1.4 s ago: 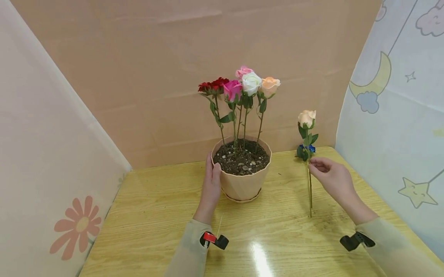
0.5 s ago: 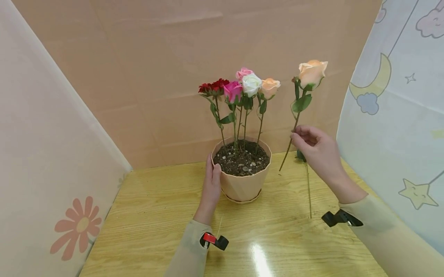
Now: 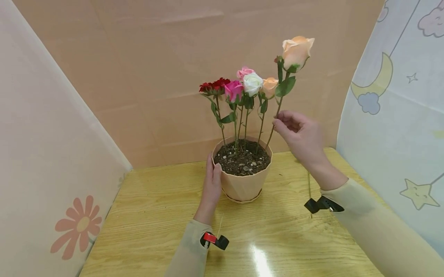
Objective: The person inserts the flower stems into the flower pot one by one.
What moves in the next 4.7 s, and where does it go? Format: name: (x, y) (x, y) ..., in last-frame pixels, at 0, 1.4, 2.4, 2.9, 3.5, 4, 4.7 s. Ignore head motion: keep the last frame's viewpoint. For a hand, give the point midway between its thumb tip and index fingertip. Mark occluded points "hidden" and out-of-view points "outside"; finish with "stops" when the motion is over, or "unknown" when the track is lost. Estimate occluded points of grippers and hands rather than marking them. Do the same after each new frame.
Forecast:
peach rose with stem: (283, 90) (257, 108) (257, 111) (261, 111) stops
right hand: (278, 120) (257, 133) (256, 137) (258, 137) (265, 135) (279, 135) (304, 141)

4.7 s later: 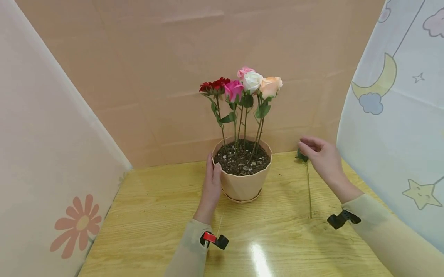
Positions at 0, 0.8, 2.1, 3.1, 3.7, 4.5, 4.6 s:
blue rose with stem: (307, 165) (307, 165) (307, 165) (303, 162) (304, 154) (307, 134) (307, 131)
right hand: (304, 141) (317, 154) (315, 180) (316, 181) (318, 176) (310, 159) (309, 157)

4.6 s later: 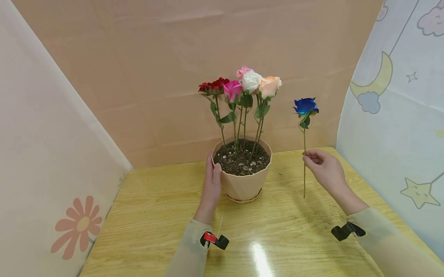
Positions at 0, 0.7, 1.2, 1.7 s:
blue rose with stem: (305, 128) (304, 106) (290, 88) (267, 87)
right hand: (309, 156) (301, 141) (283, 130) (263, 127)

